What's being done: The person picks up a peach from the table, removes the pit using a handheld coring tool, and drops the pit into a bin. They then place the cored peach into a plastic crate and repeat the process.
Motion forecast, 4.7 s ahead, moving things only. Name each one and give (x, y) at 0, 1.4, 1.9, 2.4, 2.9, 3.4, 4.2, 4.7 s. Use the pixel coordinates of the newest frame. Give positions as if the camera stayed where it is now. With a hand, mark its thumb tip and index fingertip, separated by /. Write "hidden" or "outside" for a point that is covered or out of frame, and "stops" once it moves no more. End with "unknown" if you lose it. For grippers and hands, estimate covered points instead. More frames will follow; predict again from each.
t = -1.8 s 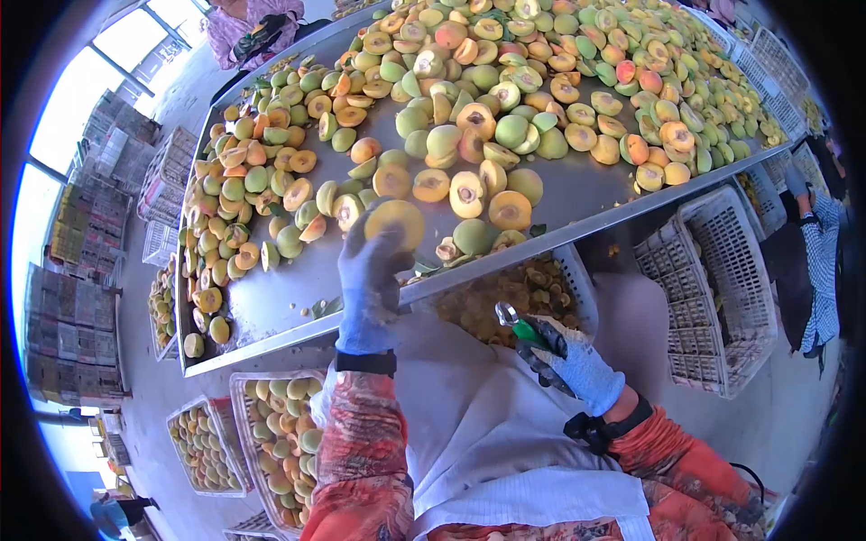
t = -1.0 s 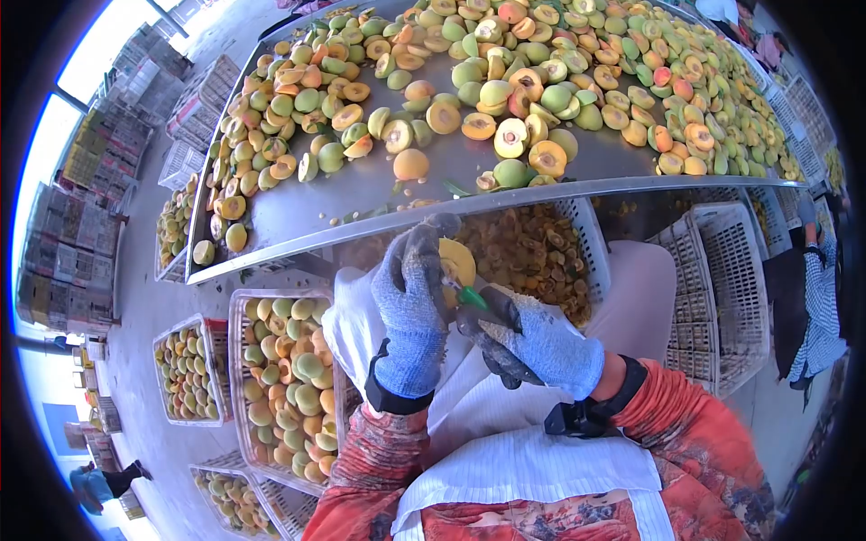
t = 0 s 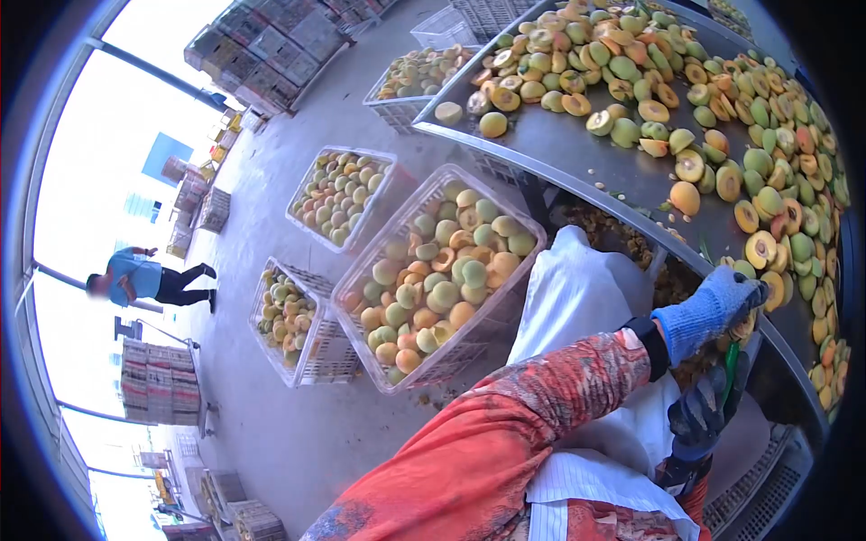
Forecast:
green-handled coring tool: (732, 360) (737, 376) (718, 332) (690, 339) (684, 347) (683, 392) (749, 371) (715, 359)
orange peach half: (685, 197) (690, 200) (694, 269) (687, 313) (690, 329) (694, 327) hidden hidden
left hand: (758, 287)/(750, 303) (688, 211)/(692, 181) (691, 219)/(711, 234) (703, 274)/(707, 281) (704, 312)/(712, 298) (712, 297)/(714, 290) (507, 188)/(501, 180) (638, 142)/(636, 112)
right hand: (738, 359)/(718, 375) (731, 385)/(723, 389) (707, 353)/(722, 347) (676, 359)/(706, 345) (673, 369)/(685, 357) (696, 361)/(659, 388) (764, 368)/(736, 377) (721, 348)/(698, 361)

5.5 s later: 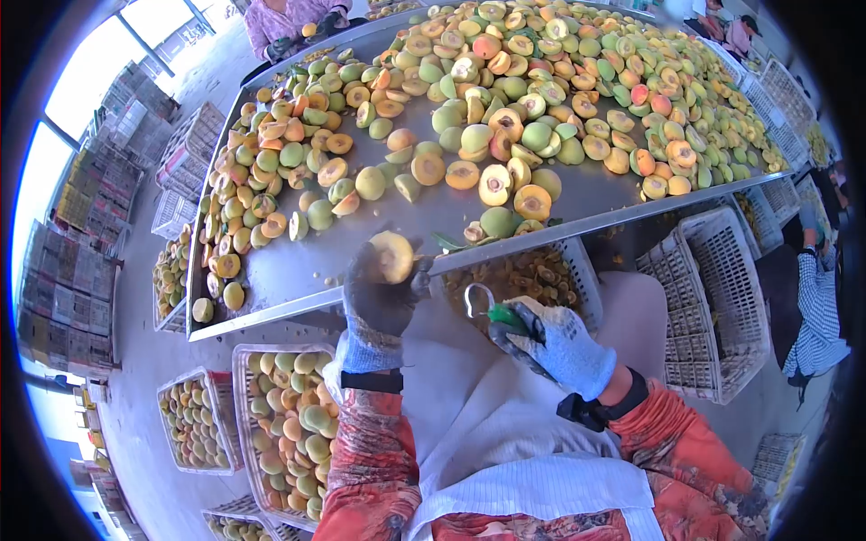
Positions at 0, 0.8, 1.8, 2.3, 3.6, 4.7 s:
green-handled coring tool: (499, 312) (490, 366) (501, 347) (508, 335) (496, 332) (520, 342)
yellow-green peach half: (391, 257) (465, 340) (477, 304) (478, 306) (488, 301) (508, 302)
left hand: (363, 247)/(389, 230) (465, 337)/(455, 298) (455, 285)/(460, 262) (447, 272)/(456, 265) (466, 266)/(487, 272) (512, 261)/(524, 267)
right hand: (501, 337)/(507, 317) (490, 392)/(497, 360) (497, 388)/(498, 366) (510, 369)/(519, 344) (506, 364)/(501, 343) (527, 392)/(522, 370)

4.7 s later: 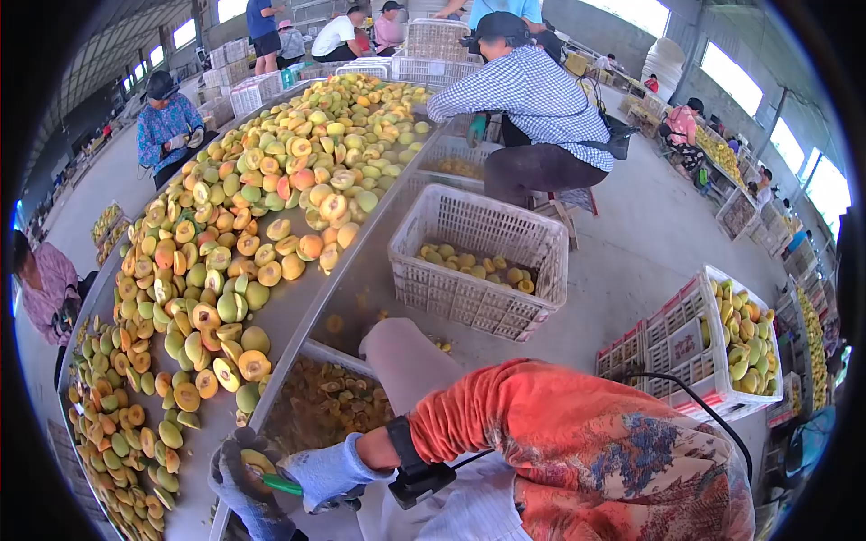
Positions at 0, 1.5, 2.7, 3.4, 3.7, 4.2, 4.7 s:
green-handled coring tool: (280, 484) (275, 444) (266, 529) (282, 483) (300, 475) (309, 435) (252, 499)
yellow-green peach half: (257, 465) (269, 465) (231, 535) hidden hidden hidden hidden
large yellow peach half: (171, 433) (171, 433) (171, 433) (171, 433) (171, 433) (169, 441) (234, 510)
left hand: (226, 446)/(243, 437) (249, 471)/(261, 446) outside/(210, 530) outside outside (164, 441)/(155, 432) (207, 511)/(214, 493)
right hand: (316, 508)/(305, 496) (280, 461)/(275, 450) outside/(263, 529) (292, 502)/(290, 486) (312, 486)/(293, 465) (315, 449)/(297, 428) (269, 512)/(254, 487)

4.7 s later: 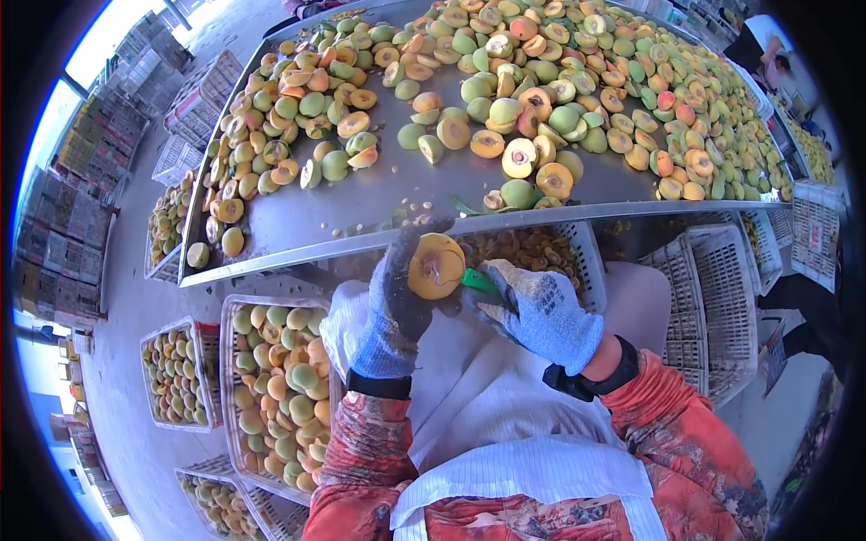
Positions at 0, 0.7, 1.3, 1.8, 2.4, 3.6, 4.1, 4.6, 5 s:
green-handled coring tool: (475, 280) (497, 317) (534, 328) (511, 325) (533, 324) (563, 271) (492, 282) (493, 259) (524, 289)
large yellow peach half: (436, 266) (444, 294) (476, 275) (477, 297) (496, 281) (498, 232) (478, 239) (319, 255) hidden
left hand: (416, 240)/(435, 231) (437, 274)/(439, 256) (469, 244)/(474, 240) (473, 262)/(477, 257) (485, 241)/(494, 241) (475, 196)/(499, 203) (459, 214)/(469, 205) (289, 241)/(306, 232) (251, 326)/(246, 319)
right hand: (479, 308)/(492, 272) (483, 323)/(482, 344) (518, 310)/(508, 327) (522, 361)/(515, 321) (526, 357)/(522, 335) (571, 307)/(542, 296) (485, 302)/(487, 274) (499, 292)/(491, 283) (515, 308)/(511, 299)

